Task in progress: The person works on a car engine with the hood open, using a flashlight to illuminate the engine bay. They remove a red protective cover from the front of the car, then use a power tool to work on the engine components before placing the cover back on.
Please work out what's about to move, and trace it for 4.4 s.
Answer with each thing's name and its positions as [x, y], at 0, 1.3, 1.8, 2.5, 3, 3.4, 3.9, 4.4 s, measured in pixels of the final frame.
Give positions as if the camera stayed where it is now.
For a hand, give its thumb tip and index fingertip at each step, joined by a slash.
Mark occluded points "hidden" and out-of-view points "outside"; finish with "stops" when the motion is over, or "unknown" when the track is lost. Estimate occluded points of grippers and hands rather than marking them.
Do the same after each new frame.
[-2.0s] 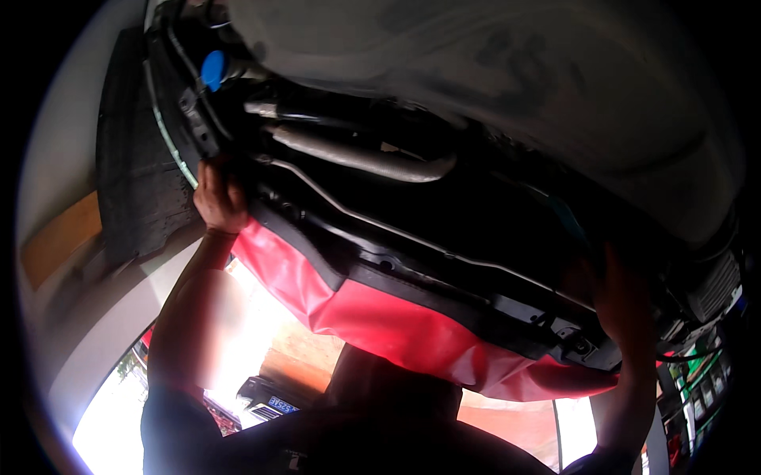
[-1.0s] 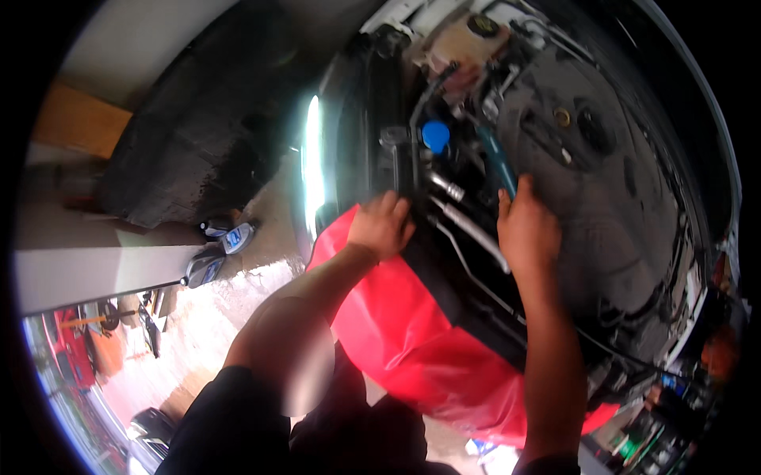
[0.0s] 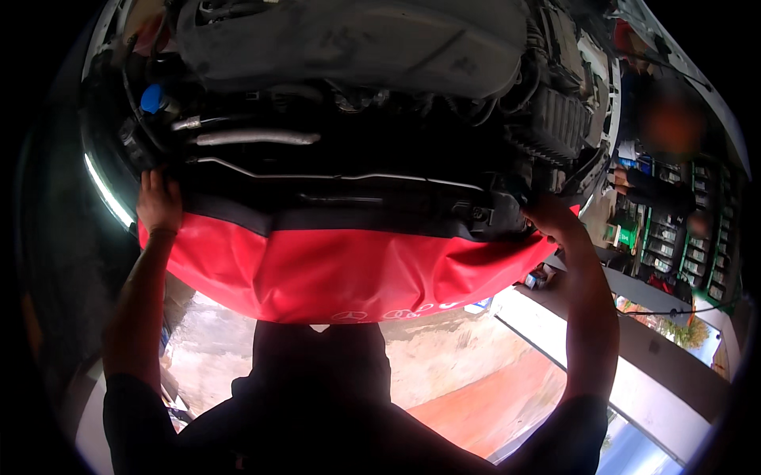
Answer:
teal air blow gun with hose: [514, 192] [488, 171] hidden hidden hidden hidden hidden hidden
left hand: [167, 179]/[164, 166] [152, 190]/[150, 178] [151, 192]/[150, 180] [150, 189]/[151, 174] [147, 193]/[146, 178] stops
right hand: [524, 208]/[532, 219] [511, 184]/[511, 177] [501, 176]/[506, 165] [486, 174]/[486, 156] [491, 170]/[495, 154] [488, 166]/[489, 149] stops

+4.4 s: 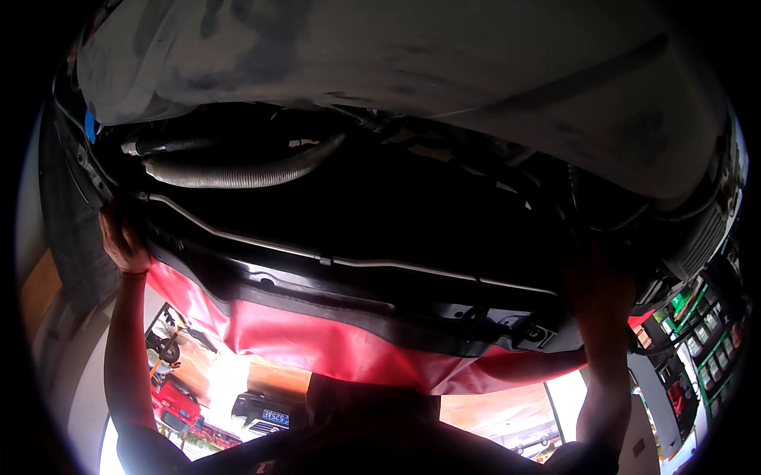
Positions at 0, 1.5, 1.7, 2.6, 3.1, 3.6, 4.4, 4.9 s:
teal air blow gun with hose: hidden [427, 445] [467, 443] [668, 338] [680, 241] [660, 266] [705, 225] [711, 230]
left hand: [123, 215]/[121, 195] [309, 302]/[314, 293] [358, 293]/[374, 276] [355, 364]/[353, 360] [401, 395]/[398, 388] [446, 400]/[437, 391] [442, 402]/[434, 394] [457, 401]/[447, 392]
right hand: [577, 258]/[591, 228] [456, 448]/[460, 438] [490, 443]/[494, 433] [659, 334]/[658, 328] [676, 250]/[678, 245] [668, 265]/[682, 258] [704, 235]/[712, 225] [653, 232]/[650, 223]

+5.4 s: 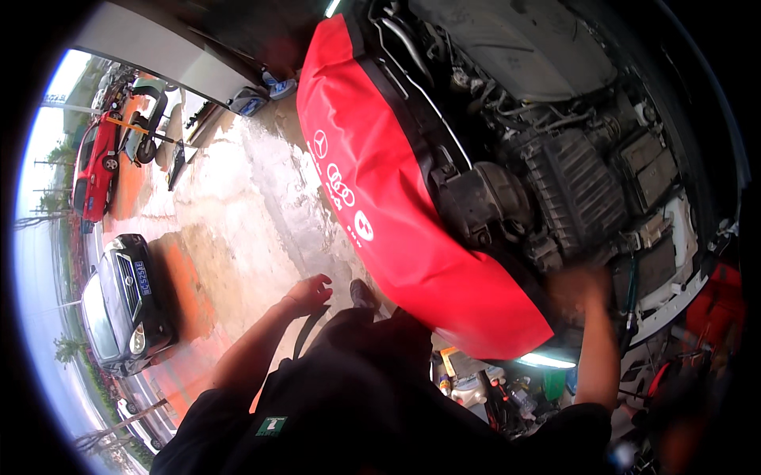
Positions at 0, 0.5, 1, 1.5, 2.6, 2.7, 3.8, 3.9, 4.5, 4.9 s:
red protective cover with car logos: [386, 214] [386, 214] [377, 151] [351, 122] [346, 127] [345, 127] [338, 132] [337, 134] [334, 129] [330, 127]
left hand: [331, 291]/[329, 281] [403, 164]/[400, 150] [452, 108]/[449, 107] [295, 127]/[300, 121] [382, 15]/[383, 15] [381, 18]/[381, 19] [388, 34]/[390, 35] [390, 35]/[394, 37] [395, 22]/[396, 26] [384, 25]/[385, 26]
right hand: [575, 292]/[576, 293] [562, 349]/[566, 332] [481, 351]/[487, 346] [322, 168]/[327, 167] [225, 109]/[229, 112] [226, 110]/[229, 113] [244, 100]/[241, 111] [243, 97]/[240, 109] [259, 89]/[257, 99] [260, 101]/[258, 105]

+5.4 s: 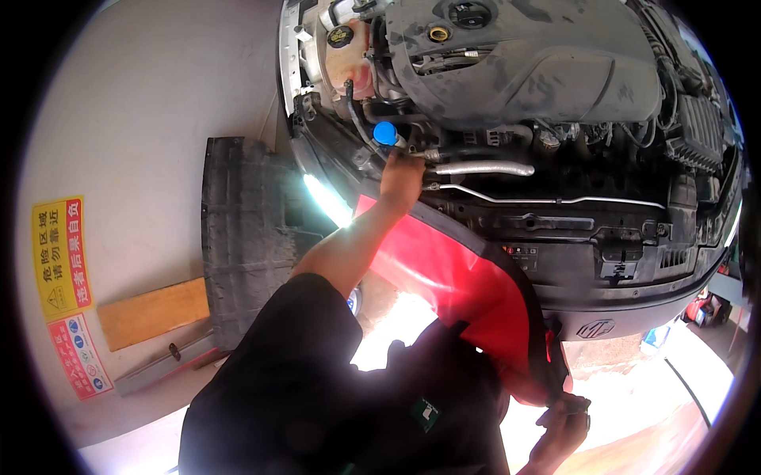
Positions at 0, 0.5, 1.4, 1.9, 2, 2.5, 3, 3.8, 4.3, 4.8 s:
red protective cover with car logos: [464, 279] [458, 346] outside outside [596, 458] [599, 452] [605, 473] [574, 471] [548, 470] outside
left hand: [418, 169]/[417, 167] [390, 197]/[388, 179] outside unknown
right hand: [564, 399]/[559, 399] [595, 474]/outside unknown

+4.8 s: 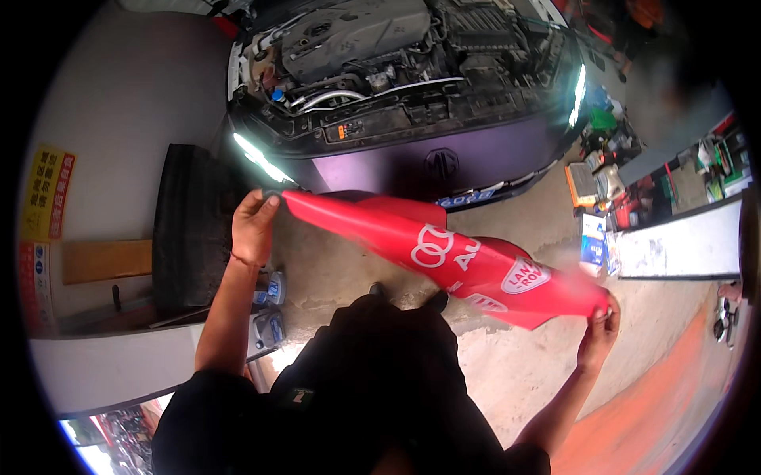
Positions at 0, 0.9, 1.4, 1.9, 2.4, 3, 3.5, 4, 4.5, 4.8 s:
red protective cover with car logos: [446, 252] [356, 93] [392, 136] [419, 130] [536, 114] [631, 127] [629, 97] [617, 68] [620, 12] [615, 8]
left hand: [272, 201]/[273, 195] [251, 124]/[256, 116] [325, 175]/[327, 170] [398, 91]/[391, 102] [464, 62]/[458, 49] [593, 88]/[587, 75] [608, 67]/[605, 66] [597, 48]/[590, 48] [599, 52]/[586, 47] [581, 73]/[573, 72]
right hand: [599, 312]/[608, 298] [531, 51]/[528, 44] [475, 193]/[472, 200] [417, 179]/[421, 177] [611, 173]/[618, 181] [677, 173]/[677, 180] [659, 126]/[656, 127] [646, 84]/[635, 85] [634, 6]/[632, 6] outside

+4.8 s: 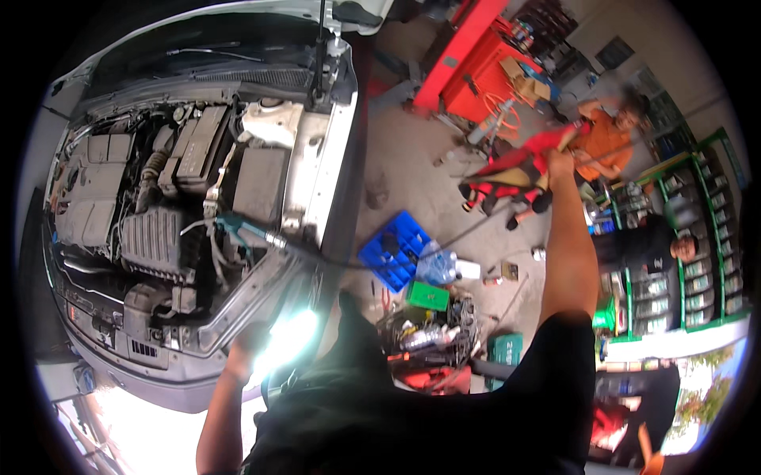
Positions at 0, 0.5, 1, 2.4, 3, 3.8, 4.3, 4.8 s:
red protective cover with car logos: [517, 169] [535, 163] hidden hidden hidden hidden hidden hidden
teal air blow gun with hose: [238, 226] [237, 227] [237, 217] [146, 425] [117, 345] [105, 352] [98, 334] [96, 332]
left hand: [269, 337]/[269, 323] [249, 253]/[249, 265] [240, 241]/[242, 245] [170, 436]/[154, 420] [149, 419]/[142, 400] [84, 310]/[77, 299] stops
right hand: [549, 150]/[550, 145] [532, 159]/[533, 159] [517, 144]/[518, 146] [164, 429]/[170, 420] [131, 349]/[140, 343] [122, 364]/[129, 362] [116, 344]/[122, 343] [115, 341]/[119, 339]

